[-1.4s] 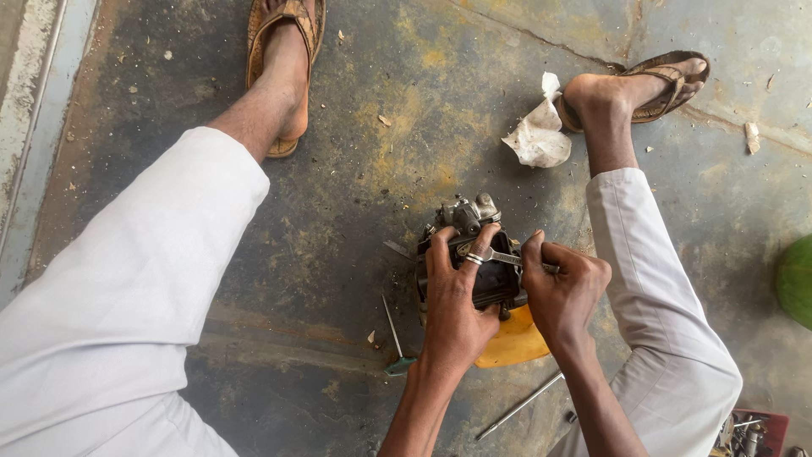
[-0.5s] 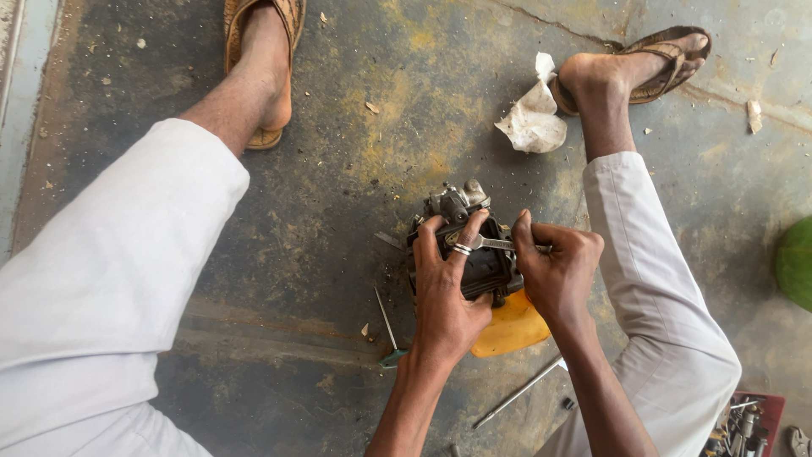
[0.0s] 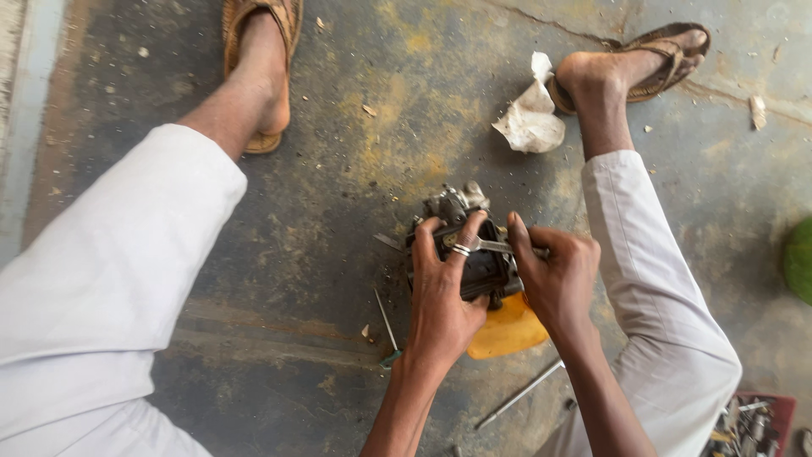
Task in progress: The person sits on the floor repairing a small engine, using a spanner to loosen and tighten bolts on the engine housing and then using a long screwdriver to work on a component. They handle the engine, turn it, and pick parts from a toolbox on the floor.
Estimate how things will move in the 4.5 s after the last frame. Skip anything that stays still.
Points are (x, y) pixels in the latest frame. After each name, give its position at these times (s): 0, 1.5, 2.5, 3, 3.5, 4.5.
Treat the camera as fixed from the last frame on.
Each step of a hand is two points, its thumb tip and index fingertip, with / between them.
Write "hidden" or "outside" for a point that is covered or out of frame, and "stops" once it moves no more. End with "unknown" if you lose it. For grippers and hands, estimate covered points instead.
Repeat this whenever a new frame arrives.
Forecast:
small steel open-ended spanner: (507, 248) (499, 263) (508, 258) (500, 248) (494, 244) (502, 244)
small engine with yellow fuel tank: (475, 268) (458, 282) (460, 281) stops
left hand: (492, 297)/(483, 210) (502, 255)/(438, 225) (509, 273)/(440, 220) (516, 278)/(444, 222) (508, 279)/(452, 222) (511, 286)/(465, 217)
right hand: (513, 221)/(516, 244) (504, 264)/(511, 271) (512, 258)/(511, 254) (499, 239)/(515, 250) (495, 228)/(530, 251) (501, 222)/(533, 244)

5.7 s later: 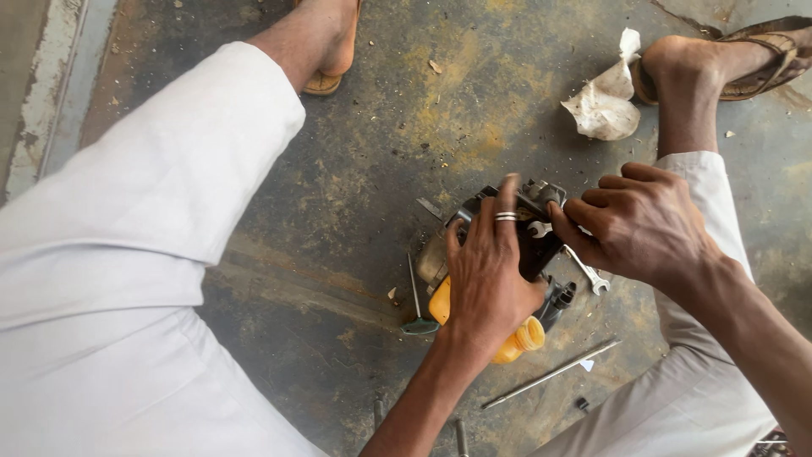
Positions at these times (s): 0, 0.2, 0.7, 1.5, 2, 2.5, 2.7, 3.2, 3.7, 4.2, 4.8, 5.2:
small steel open-ended spanner: (551, 227) (568, 226) (582, 248) (573, 248) (589, 237) (596, 220) (660, 205) (586, 270) (577, 270) (613, 222) (593, 207) (635, 251)
small engine with yellow fuel tank: (495, 267) (498, 267) (502, 266) (505, 265) (503, 266) (516, 272) (514, 268) stops
left hand: (542, 290)/(511, 183) (546, 284)/(506, 185) (548, 285)/(511, 187) (552, 284)/(517, 185) (553, 285)/(518, 185) (556, 302)/(560, 206) (561, 294)/(552, 196) (560, 288)/(526, 187) (576, 290)/(530, 189) (573, 287)/(539, 187) (584, 295)/(542, 183) (588, 294)/(541, 183)
right hand: (554, 218)/(582, 224) (576, 211)/(612, 233) (584, 249)/(597, 257) (574, 248)/(583, 261) (599, 237)/(605, 253) (585, 208)/(588, 208) (677, 210)/(684, 196) (604, 281)/(601, 278) (587, 278)/(585, 276) (619, 204)/(650, 195) (598, 191)/(612, 190) (663, 249)/(682, 265)

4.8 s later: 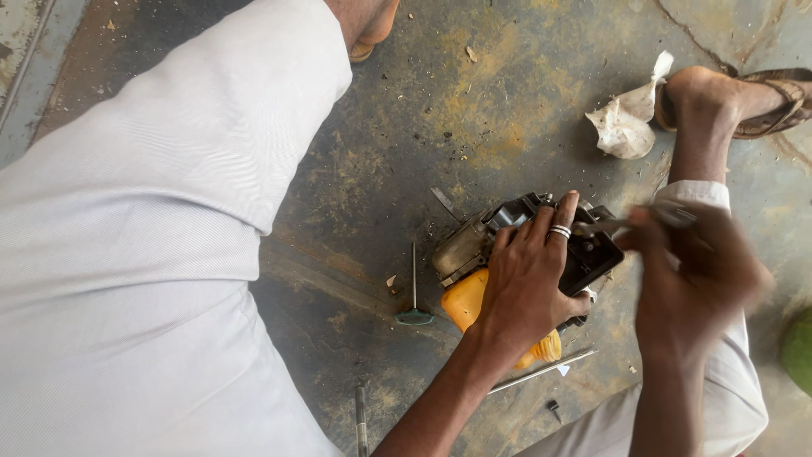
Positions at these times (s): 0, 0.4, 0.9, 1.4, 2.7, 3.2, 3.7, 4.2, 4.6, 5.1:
small steel open-ended spanner: (628, 223) (650, 271) (641, 243) (648, 228) (638, 238) (697, 245) (650, 291) (634, 289) stops
left hand: (588, 306)/(568, 191) (591, 306)/(567, 191) (593, 312)/(571, 188) (591, 309)/(573, 193) (599, 312)/(574, 189) (578, 254)/(588, 227) (572, 252)/(567, 238) (586, 256)/(577, 237) (588, 253)/(580, 234) (575, 255)/(565, 238)
right hand: (637, 210)/(649, 210) (679, 273)/(694, 290) (667, 231)/(677, 240) (683, 200)/(702, 204) (661, 202)/(712, 206) (739, 231)/(782, 223) (673, 283)/(704, 288) (653, 277)/(684, 280) stops

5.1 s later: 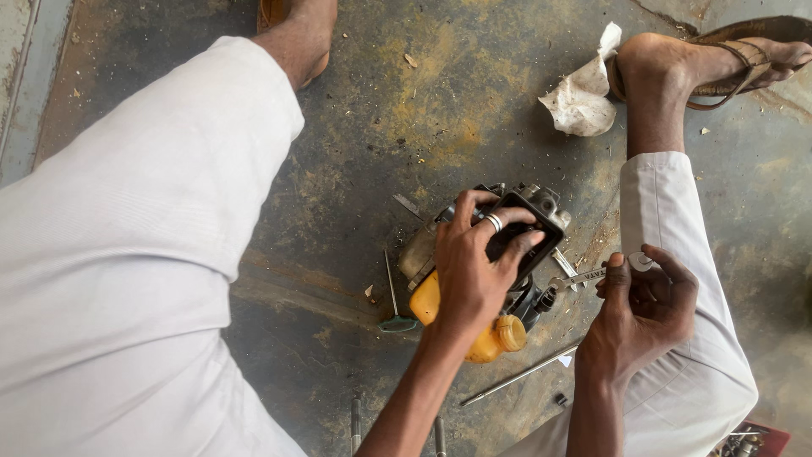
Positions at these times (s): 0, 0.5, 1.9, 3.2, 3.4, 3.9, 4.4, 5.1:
small steel open-ended spanner: (599, 273) (595, 275) (714, 339) hidden hidden (654, 214) (651, 234) (646, 242)
small engine with yellow fuel tank: (482, 267) (486, 269) (487, 270) (563, 221) (543, 231) (499, 253) (486, 257) (483, 263)
left hand: (534, 241)/(524, 226) (535, 242)/(532, 221) (538, 228)/(543, 212) (479, 179)/(471, 147) (488, 182)/(477, 152) (531, 226)/(536, 211) (546, 239)/(533, 223) (550, 240)/(529, 217)
right hand: (616, 256)/(647, 254) (610, 259)/(639, 255) (741, 330)/(791, 329) (541, 191)/(539, 147) (530, 194)/(526, 162) (635, 217)/(658, 181) (645, 222)/(680, 178) (651, 228)/(681, 185)

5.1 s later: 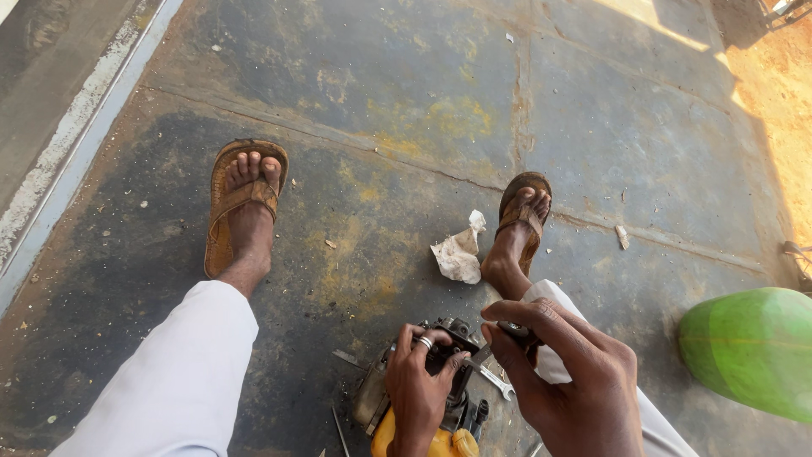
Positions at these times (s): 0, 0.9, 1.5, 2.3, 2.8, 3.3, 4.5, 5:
small steel open-ended spanner: (491, 347) (503, 352) (502, 355) (504, 356) (492, 348) (472, 336) stops
left hand: (465, 359)/(446, 344) (465, 359)/(450, 344) (464, 358)/(459, 343) (463, 361)/(457, 346) (454, 376)/(445, 333) (452, 372)/(439, 315) (469, 387)/(437, 319) (479, 407)/(432, 316)
right hand: (492, 337)/(495, 308) (506, 341)/(509, 316) (504, 342)/(507, 320) (506, 344)/(508, 324) (501, 343)/(505, 323) (479, 328)/(479, 326) (481, 335)/(492, 343) (486, 331)/(492, 334)

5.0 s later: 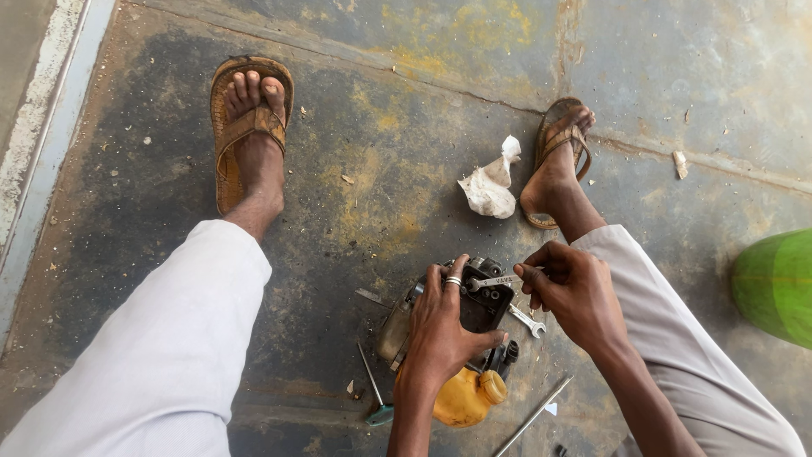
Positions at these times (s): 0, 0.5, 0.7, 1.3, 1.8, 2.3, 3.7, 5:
small steel open-ended spanner: (506, 279) (505, 294) (507, 296) (496, 314) (492, 314) (493, 307) (495, 310) (487, 289)
left hand: (508, 347)/(459, 255) (506, 343)/(456, 256) (507, 341)/(457, 252) (510, 335)/(457, 254) (505, 358)/(455, 258) (510, 340)/(454, 257) (501, 349)/(456, 260) (489, 353)/(452, 262)
right hand: (518, 271)/(525, 273) (520, 291)/(524, 297) (526, 293)/(528, 298) (505, 322)/(507, 321) (496, 320)/(506, 330) (497, 313)/(499, 316) (499, 314)/(504, 321) (493, 282)/(512, 294)

